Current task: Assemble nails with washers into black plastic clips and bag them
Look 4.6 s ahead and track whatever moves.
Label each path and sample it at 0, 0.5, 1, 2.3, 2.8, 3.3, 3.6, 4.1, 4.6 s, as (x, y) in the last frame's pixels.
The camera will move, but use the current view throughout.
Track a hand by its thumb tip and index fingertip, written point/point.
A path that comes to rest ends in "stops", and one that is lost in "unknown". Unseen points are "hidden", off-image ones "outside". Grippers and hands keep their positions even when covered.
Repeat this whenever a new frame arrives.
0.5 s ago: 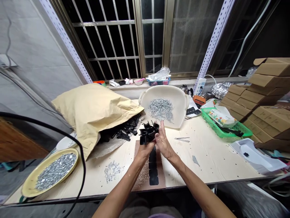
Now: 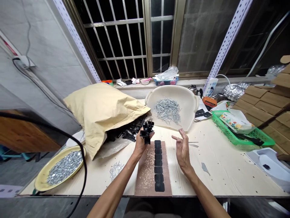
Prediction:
bunch of black plastic clips: (147, 131) (142, 122) (158, 132) (157, 135) stops
black plastic clip with nail: hidden hidden hidden (164, 178) (165, 177) (162, 158) (163, 143) (157, 159) (160, 161)
left hand: (155, 134)/(152, 131) (151, 126)/(149, 123) (157, 136)/(158, 133) (154, 176)/(155, 175) (129, 172)/(129, 175) (129, 170)/(130, 172) (130, 163)/(130, 165) (141, 155)/(142, 155) (145, 157)/(145, 154)
right hand: (179, 142)/(180, 131) (174, 144)/(175, 134) (172, 143)/(173, 135) (161, 181)/(152, 172) (163, 177)/(161, 173) (160, 160)/(155, 155) (159, 142)/(156, 140) (151, 160)/(146, 156) (154, 161)/(151, 158)

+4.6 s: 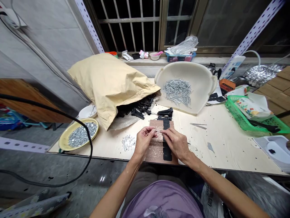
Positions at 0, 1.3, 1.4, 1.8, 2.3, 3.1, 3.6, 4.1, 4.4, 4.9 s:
black plastic clip with nail: (170, 135) (186, 139) (186, 141) (187, 142) (187, 144) (188, 144) (189, 144) (180, 141) (192, 144) (187, 143)
left hand: (156, 130)/(155, 129) (159, 132)/(157, 135) (159, 132)/(158, 135) (161, 133)/(159, 136) (162, 134)/(161, 137) (163, 134)/(161, 137) stops
right hand: (164, 135)/(161, 132) (166, 135)/(166, 136) (166, 136)/(166, 136) (166, 137)/(166, 137) (168, 137)/(168, 138) (169, 138)/(167, 138) (169, 138)/(168, 139) (168, 137)/(169, 141) (170, 138)/(169, 139) (172, 141)/(170, 137)

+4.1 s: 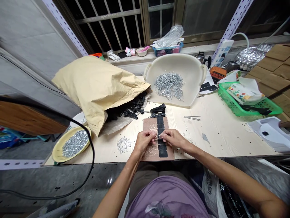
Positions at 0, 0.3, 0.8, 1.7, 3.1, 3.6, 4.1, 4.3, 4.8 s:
black plastic clip with nail: (172, 137) (184, 139) (180, 138) (179, 117) (182, 127) (198, 128) (192, 133) stops
black plastic clip with nail: hidden hidden hidden hidden hidden hidden (159, 108) (159, 107) (160, 135)
left hand: (158, 133)/(156, 136) (158, 134)/(156, 137) (157, 132)/(155, 136) (152, 132)/(153, 128) (153, 131)/(153, 128) (153, 132)/(154, 129) (127, 145)/(128, 141) (132, 145)/(134, 144) (132, 138)/(133, 139)
right hand: (161, 135)/(162, 139) (163, 136)/(162, 137) (165, 138)/(163, 134) (171, 119)/(170, 120) (170, 130)/(167, 130) (171, 120)/(170, 119) (151, 110)/(151, 112) (152, 108)/(151, 108) (147, 136)/(141, 133)

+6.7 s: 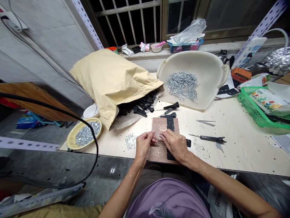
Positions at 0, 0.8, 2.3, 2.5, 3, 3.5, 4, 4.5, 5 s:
black plastic clip with nail: (183, 141) (182, 141) (191, 129) (192, 127) (192, 126) (188, 124) (208, 142) (208, 145) (208, 145)
black plastic clip with nail: hidden hidden hidden hidden hidden hidden hidden (171, 107) (175, 119)
left hand: (155, 133)/(155, 133) (156, 133)/(156, 134) (158, 133)/(160, 131) (158, 133)/(160, 132) (159, 133)/(160, 133) (160, 133)/(160, 133) (160, 134)/(162, 137) (132, 140)/(134, 135) (136, 137)/(137, 140)
right hand: (162, 136)/(162, 136) (163, 136)/(162, 135) (178, 132)/(176, 132) (179, 129)/(176, 130) (179, 130)/(177, 131) (177, 123)/(176, 124) (192, 138)/(190, 136) (162, 109)/(162, 110) (166, 119)/(161, 115)

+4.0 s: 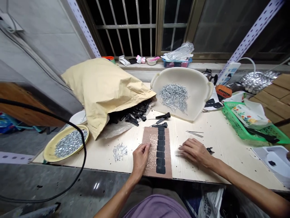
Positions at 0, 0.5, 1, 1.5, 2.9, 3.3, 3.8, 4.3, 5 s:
black plastic clip with nail: hidden (163, 117) (165, 130) (161, 150) (172, 150) (173, 149) (174, 152) (175, 148) (174, 151)
left hand: (150, 145)/(152, 148) (120, 151)/(123, 146) (125, 148)/(126, 152) (133, 142)/(135, 143) (145, 144)/(145, 144) (146, 145)/(146, 145) (147, 145)/(147, 147) (149, 144)/(148, 149) (150, 144)/(149, 149)
right hand: (182, 149)/(179, 148) (154, 119)/(154, 119) (156, 129)/(152, 125) (146, 148)/(139, 142) (154, 147)/(153, 146) (154, 147)/(154, 147) (154, 149)/(155, 149) (156, 147)/(156, 148) (156, 148)/(155, 147)

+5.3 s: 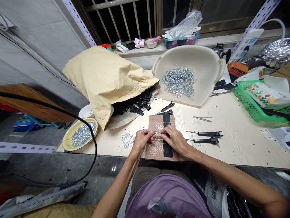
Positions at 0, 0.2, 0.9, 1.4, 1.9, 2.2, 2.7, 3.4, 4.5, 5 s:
black plastic clip with nail: (174, 136) (174, 136) (174, 136) (174, 136) (186, 136) (178, 136) (182, 137) (187, 129) (189, 113) (190, 120)
left hand: (155, 131)/(155, 135) (156, 131)/(156, 135) (158, 131)/(157, 136) (159, 132)/(158, 137) (160, 130)/(159, 135) (160, 130)/(160, 133) (159, 130)/(159, 134) (156, 126)/(159, 129) stops
right hand: (162, 135)/(162, 135) (162, 134)/(162, 136) (161, 134)/(165, 140) (162, 135)/(166, 140) (166, 133)/(167, 136) (164, 132)/(166, 137) (166, 133)/(165, 133) (171, 126)/(169, 127) (176, 121)/(174, 124) (176, 121)/(176, 123)

